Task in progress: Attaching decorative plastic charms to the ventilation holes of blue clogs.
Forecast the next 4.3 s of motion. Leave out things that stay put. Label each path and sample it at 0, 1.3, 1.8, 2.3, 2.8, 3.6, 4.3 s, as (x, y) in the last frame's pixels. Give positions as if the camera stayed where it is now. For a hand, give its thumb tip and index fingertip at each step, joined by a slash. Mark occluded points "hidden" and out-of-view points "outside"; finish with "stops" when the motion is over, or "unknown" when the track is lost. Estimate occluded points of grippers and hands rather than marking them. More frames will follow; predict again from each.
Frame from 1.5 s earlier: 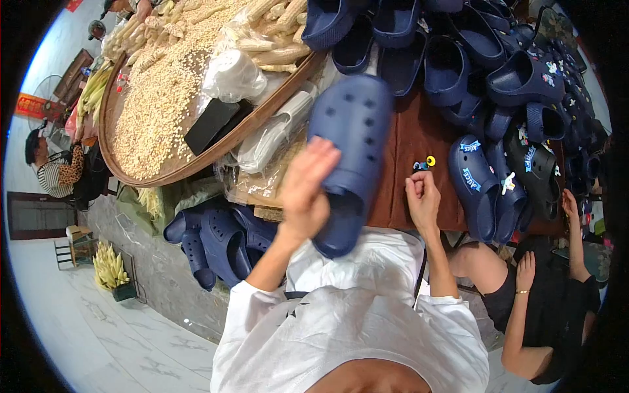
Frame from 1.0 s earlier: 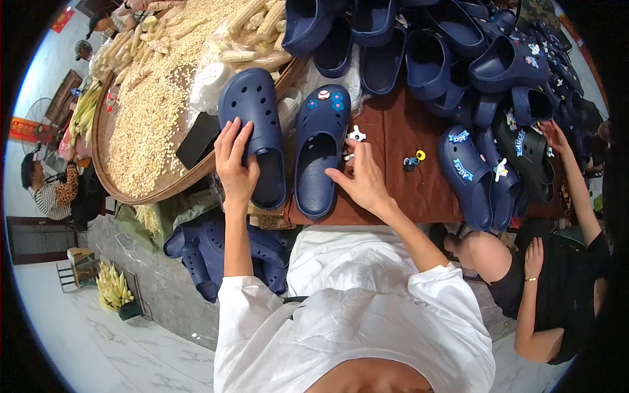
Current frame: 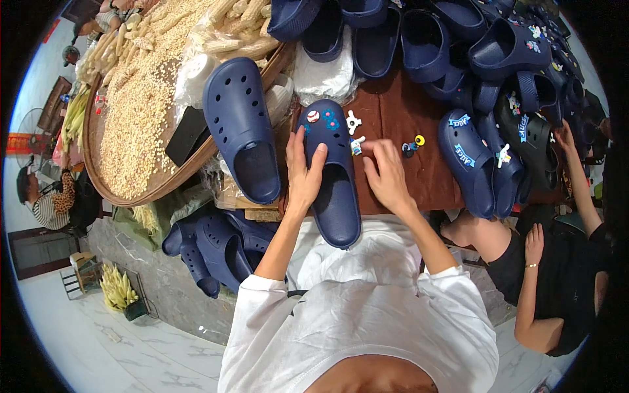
navy clog (baseball design): (331, 172) (337, 185) (337, 186) (339, 187) (337, 187) (336, 188) (305, 130)
baseball charm: (313, 116) (313, 116) (313, 116) (323, 123) (333, 130) hidden hidden
blue flower charm: (329, 115) (329, 115) (329, 115) (350, 130) (368, 142) hidden hidden
blue flower charm: (333, 125) (350, 140) hidden hidden hidden hidden hidden
blue flower charm: (306, 129) (321, 143) hidden hidden hidden hidden hidden
left hand: (321, 149)/(299, 128) (329, 146)/(315, 126) (320, 138)/(318, 130) (326, 130)/(324, 121) (340, 133)/(326, 120) (338, 120)/(341, 117) (373, 161)/(370, 136)
right hand: (357, 170)/(365, 145) (335, 142)/(363, 129) (365, 138)/(374, 138) (338, 133)/(357, 121) (373, 136)/(377, 132) (360, 157)/(369, 135) (405, 140)/(408, 125)

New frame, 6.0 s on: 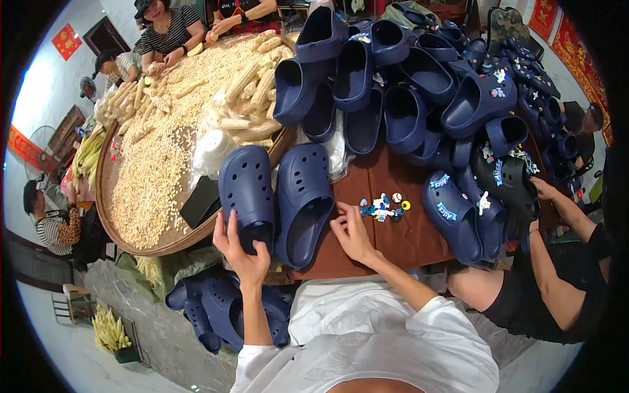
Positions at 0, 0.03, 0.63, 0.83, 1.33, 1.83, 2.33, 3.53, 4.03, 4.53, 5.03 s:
navy clog (Alice design): (390, 41) (390, 41) (390, 41) (390, 41) (393, 43) (371, 186) (356, 248) stops
round yellow charm: hidden hidden hidden hidden hidden (348, 152) (348, 152) (344, 228) (344, 225) hidden hidden
left hand: (251, 239)/(231, 211) (254, 242)/(236, 214) (337, 248)/(343, 226) (336, 250)/(339, 228) (332, 236)/(316, 224) (300, 218)/(302, 213) (343, 259)/(339, 232) (342, 239)/(339, 225) (349, 226)/(341, 214) (340, 223)/(338, 215) (343, 222)/(341, 215)
right hand: (332, 222)/(339, 203) (337, 221)/(343, 204) (391, 71)/(409, 72) (381, 46)/(389, 63) (392, 56)/(389, 63) (381, 246)/(386, 219) (364, 301)/(368, 277) (366, 212)/(367, 200) (347, 215)/(345, 203) (347, 214)/(350, 207) (345, 213)/(351, 209)

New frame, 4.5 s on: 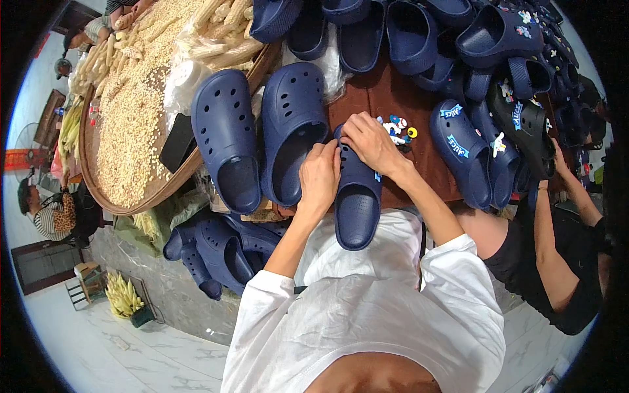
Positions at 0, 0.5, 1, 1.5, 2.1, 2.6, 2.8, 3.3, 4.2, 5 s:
blue Alice banner charm: (377, 176) (377, 176) (377, 176) (377, 176) (377, 176) (377, 176) (377, 176) (377, 176) (377, 176) (381, 160)
blue flower charm: (354, 139) (354, 139) (354, 139) (355, 138) (357, 137) (375, 129) hidden hidden hidden hidden
left hand: (337, 151)/(334, 141) (339, 149)/(337, 141) (345, 148)/(342, 140) (380, 138)/(378, 114) (349, 144)/(348, 130) (354, 142)/(348, 132) (349, 150)/(344, 138) (339, 169)/(340, 158) (336, 169)/(340, 161) (344, 174)/(350, 163)
right hand: (344, 140)/(347, 133) (342, 139)/(349, 135) (373, 114)/(372, 114) (387, 117)/(387, 113) (356, 142)/(352, 124) (375, 128)/(375, 120) (361, 136)/(362, 122) (341, 141)/(346, 119) (380, 122)/(376, 117) (377, 162)/(384, 160)

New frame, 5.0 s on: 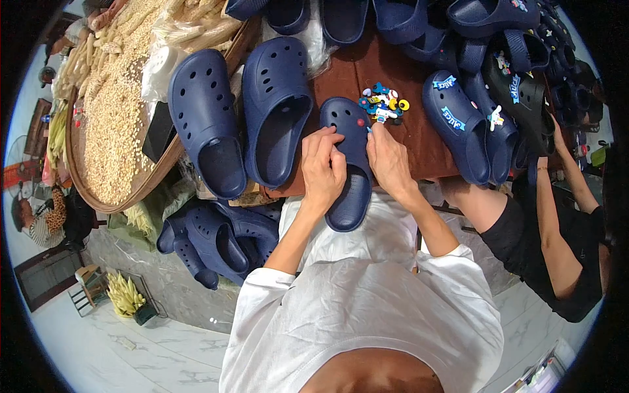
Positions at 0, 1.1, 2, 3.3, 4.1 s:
navy clog (Alice design): (349, 163) (348, 162) (343, 164) (231, 50) (227, 50)
blue Alice banner charm: (371, 133) (380, 104) stops
left hand: (332, 150)/(338, 139) (329, 147)/(337, 138) (323, 171)/(321, 144) (227, 29)/(214, 10) outside
right hand: (367, 136)/(374, 134) (355, 116)/(366, 109) (378, 145)/(375, 136) (365, 152)/(362, 148) (363, 154)/(359, 148)

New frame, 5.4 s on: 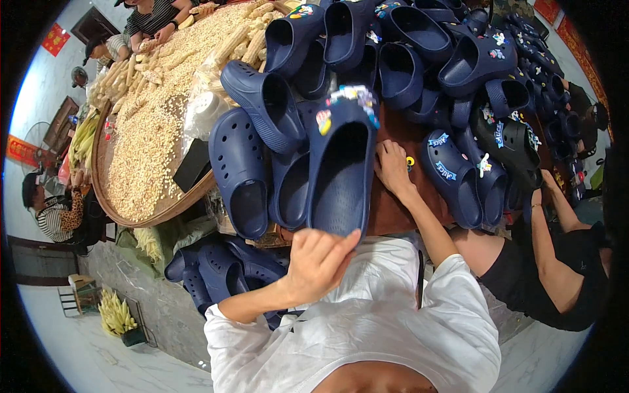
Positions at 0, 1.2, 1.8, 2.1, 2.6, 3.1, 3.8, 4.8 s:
navy clog (puppy and heart design): (341, 162) (347, 211) stops
white puppy charm: (349, 94) (349, 94) hidden hidden hidden (347, 157) (355, 157) (368, 155)
left hand: (350, 253)/(359, 233) (353, 182)/(356, 166) (368, 174)/(363, 157) (366, 168)/(361, 159) (362, 162)/(360, 159) (372, 212)/(373, 197) (370, 215)/(374, 207) (370, 214)/(374, 206)
right hand: (376, 159)/(378, 151) (356, 177)/(374, 167) (385, 170)/(385, 170) (387, 163)/(388, 160) (369, 169)/(367, 158) (347, 164)/(369, 150) (364, 164)/(373, 145) (355, 153)/(365, 152)

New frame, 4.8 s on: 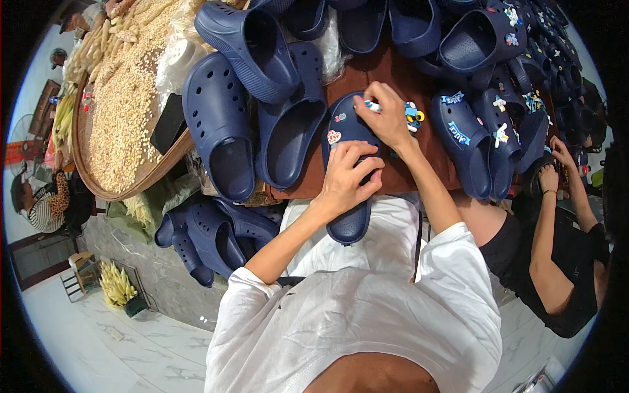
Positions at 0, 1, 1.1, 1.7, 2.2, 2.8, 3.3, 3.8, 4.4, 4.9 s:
white puppy charm: (371, 106) (390, 106) (390, 106) hidden hidden hidden hidden hidden hidden hidden
left hand: (373, 174)/(378, 165) (375, 174)/(381, 164) (375, 174)/(381, 165) (372, 174)/(379, 163) (372, 174)/(379, 163) (374, 193)/(382, 188) (334, 159)/(328, 155) (337, 152)/(332, 144) (335, 149)/(334, 139) (335, 147)/(336, 138)
right hand: (356, 103)/(369, 102) (398, 104)/(399, 97) (398, 102)/(398, 93) (332, 123)/(341, 110) (351, 106)/(362, 103) (329, 145)/(344, 125) (328, 135)/(335, 126) (333, 125)/(340, 118) (399, 133)/(398, 128) (380, 159)/(374, 151)

